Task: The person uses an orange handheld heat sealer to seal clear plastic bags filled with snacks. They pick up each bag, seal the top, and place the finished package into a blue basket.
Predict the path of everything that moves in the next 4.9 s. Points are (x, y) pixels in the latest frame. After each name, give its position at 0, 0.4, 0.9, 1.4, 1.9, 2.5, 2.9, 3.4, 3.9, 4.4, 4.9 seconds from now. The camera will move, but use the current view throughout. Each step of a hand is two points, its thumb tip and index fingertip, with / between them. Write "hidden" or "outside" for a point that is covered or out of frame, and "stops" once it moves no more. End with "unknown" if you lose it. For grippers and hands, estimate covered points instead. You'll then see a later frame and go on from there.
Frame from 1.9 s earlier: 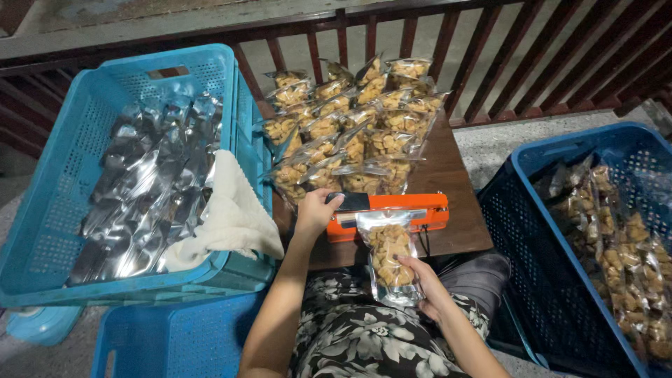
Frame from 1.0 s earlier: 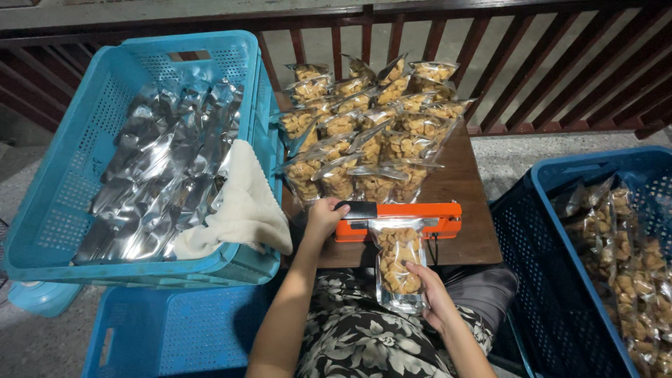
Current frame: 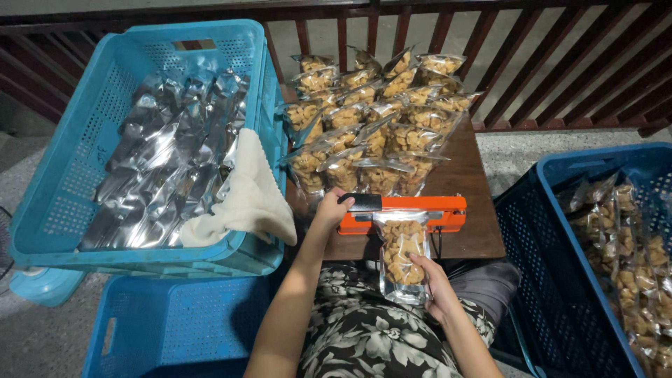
clear bag of snacks: (403, 256) (403, 255) (403, 255) (402, 253) (401, 253) (402, 252) (402, 251) (403, 253) (417, 261) (443, 271) (474, 284)
left hand: (352, 200)/(346, 197) (353, 199)/(347, 198) (352, 200)/(348, 198) (350, 199)/(346, 198) (349, 199)/(347, 198) (350, 199)/(347, 199) (350, 198)/(348, 198) (351, 200)/(348, 199) (372, 214)/(353, 189) (411, 220)/(422, 203) (460, 229)/(464, 219)
right hand: (414, 257)/(400, 256) (415, 257)/(401, 256) (414, 257)/(400, 258) (412, 256)/(402, 256) (412, 256)/(401, 255) (413, 256)/(401, 255) (413, 256)/(401, 254) (415, 256)/(403, 255) (439, 270)/(418, 269) (461, 295)/(445, 276) (492, 311)/(473, 290)

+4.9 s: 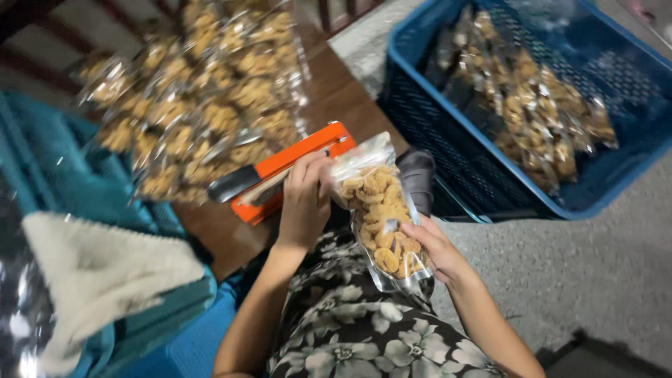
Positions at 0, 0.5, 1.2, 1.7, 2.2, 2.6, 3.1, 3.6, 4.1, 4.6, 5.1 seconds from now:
orange heat sealer with black handle: (286, 173) (286, 173) (286, 173) (286, 173) (286, 173) (286, 173) (291, 169) (294, 173) (300, 170) (297, 173) (296, 173)
clear bag of snacks: (378, 213) (446, 188) (493, 128) (493, 107) hidden hidden hidden hidden hidden hidden hidden
clear bag of snacks: (275, 131) (275, 131) (275, 131) (275, 131) (291, 122) (289, 110) (321, 211) (319, 211) stops
left hand: (330, 176)/(329, 163) (403, 184)/(432, 173) (486, 129)/(492, 110) (449, 107)/(452, 94) (264, 123)/(266, 113) (221, 97)/(225, 76) (235, 182)/(226, 175) (241, 190)/(228, 184) (249, 190)/(237, 185) stops
right hand: (405, 226)/(387, 213) (489, 219)/(508, 134) (479, 139)/(501, 121) (488, 84)/(494, 79) (304, 124)/(301, 92) (298, 152)/(313, 102) (322, 204)/(318, 203) (317, 203)/(317, 199) (316, 205)/(314, 199) stops

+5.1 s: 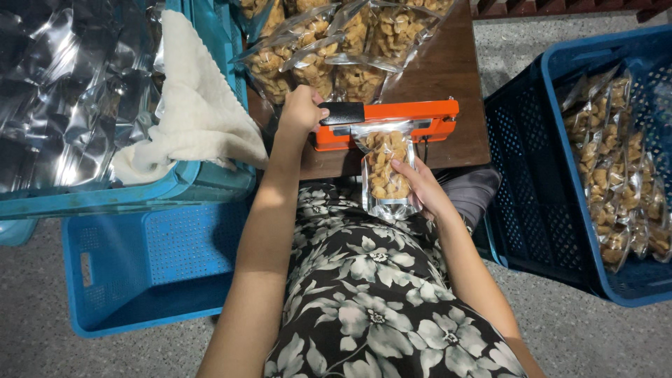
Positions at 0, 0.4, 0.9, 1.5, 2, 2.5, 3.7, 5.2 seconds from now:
orange heat sealer with black handle: (386, 122) (385, 122) (389, 120) (420, 124) (420, 124) (420, 124) (420, 124) (395, 128)
clear bag of snacks: (387, 169) (387, 169) (390, 168) (463, 183) outside (597, 164) hidden hidden
clear bag of snacks: (359, 80) (359, 80) (359, 80) (359, 80) (359, 80) (359, 80) (400, 74) (391, 180)
left hand: (326, 112)/(318, 104) (325, 113)/(319, 105) (322, 105)/(317, 99) (454, 195)/(456, 164) (667, 172)/outside (594, 161)/(586, 152) (419, 94)/(421, 63) (342, 109)/(329, 98)
right hand: (396, 161)/(389, 156) (395, 163)/(390, 159) (403, 162)/(394, 156) (473, 203)/(479, 176) outside (577, 166)/(594, 159) (466, 94)/(473, 73) (398, 168)/(388, 162)

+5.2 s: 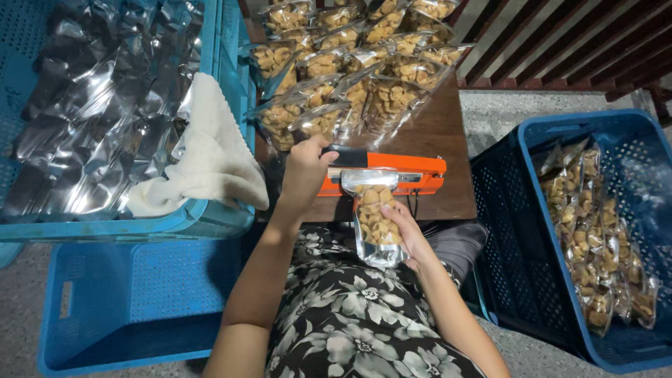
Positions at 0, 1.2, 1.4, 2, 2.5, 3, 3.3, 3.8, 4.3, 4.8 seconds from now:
orange heat sealer with black handle: (380, 173) (375, 174) (378, 173) (378, 174) (378, 174) (377, 173) (376, 173) (397, 171) stops
clear bag of snacks: (376, 217) (369, 215) (369, 214) (369, 216) (370, 217) (371, 217) (373, 217) (401, 223) (539, 210) outside
left hand: (336, 155)/(326, 146) (322, 161)/(312, 166) (324, 161)/(315, 164) (323, 161)/(312, 164) (323, 161)/(312, 163) (322, 159)/(310, 164) (322, 160)/(311, 163) (361, 167)/(341, 170) (518, 227)/(502, 161) (619, 201)/outside
right hand: (382, 208)/(375, 202) (376, 205)/(374, 193) (377, 205)/(377, 193) (377, 205)/(374, 194) (377, 204)/(373, 196) (378, 204)/(374, 196) (378, 205)/(373, 196) (415, 217)/(401, 203) (546, 242)/(550, 210) (655, 203)/outside

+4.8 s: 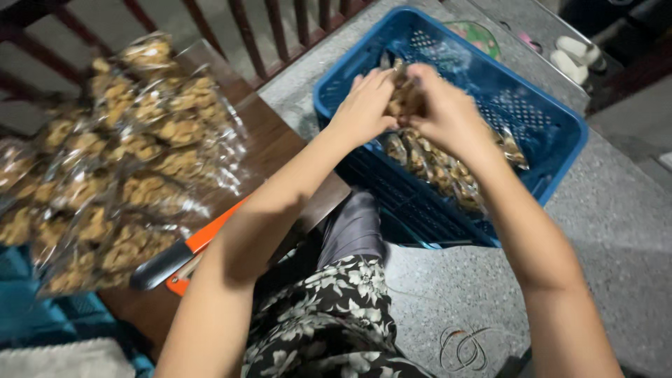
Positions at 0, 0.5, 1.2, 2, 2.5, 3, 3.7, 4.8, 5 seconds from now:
orange heat sealer with black handle: (205, 244) (205, 244) (205, 244) (205, 244) (205, 244) (219, 247) (241, 234) stops
clear bag of snacks: (404, 97) (369, 142) (390, 136) hidden hidden hidden hidden hidden hidden
clear bag of snacks: (131, 244) (131, 244) (131, 244) (136, 241) (246, 275) (260, 276) stops
left hand: (396, 127)/(399, 73) (370, 146)/(363, 141) (270, 173)/(264, 151) (37, 301)/(22, 278) (133, 269)/(120, 259) (163, 274)/(148, 268) (188, 264)/(171, 260) stops
right hand: (402, 121)/(409, 70) (372, 142)/(374, 129) (373, 141)/(371, 116) (150, 276)/(115, 223) (228, 298)/(225, 255) (239, 279)/(244, 263) (239, 280)/(247, 262) stops

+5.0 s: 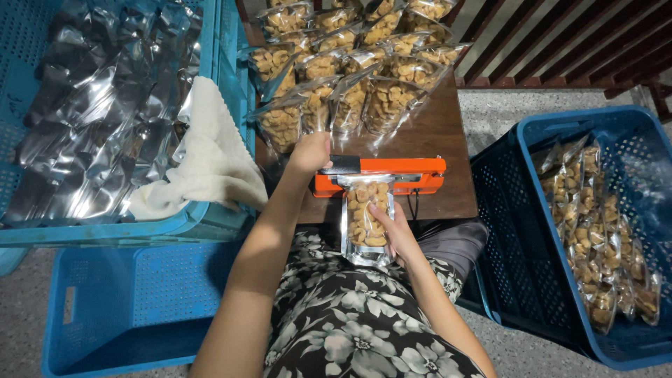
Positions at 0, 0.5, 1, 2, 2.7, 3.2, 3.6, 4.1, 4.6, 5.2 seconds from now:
orange heat sealer with black handle: (380, 175) (379, 176) (380, 175) (391, 165) stops
clear bag of snacks: (368, 219) (368, 220) (371, 221) outside (551, 181) (538, 184) (529, 172) (517, 145) (533, 150) (586, 157)
left hand: (329, 161)/(326, 153) (327, 149)/(325, 153) (327, 161)/(327, 148) outside (548, 180)/(548, 169) (521, 173)/(522, 169) (537, 152)/(539, 155) (561, 140)/(564, 140) (560, 147)/(563, 149) (567, 163)/(572, 163)
right hand: (373, 208)/(377, 201) (373, 207)/(378, 200) (379, 207)/(377, 198) (658, 242)/outside (534, 182)/(548, 175) (528, 190)/(551, 180) (491, 184)/(495, 169) (503, 151)/(516, 148) (510, 151)/(542, 141) (635, 228)/(631, 221)

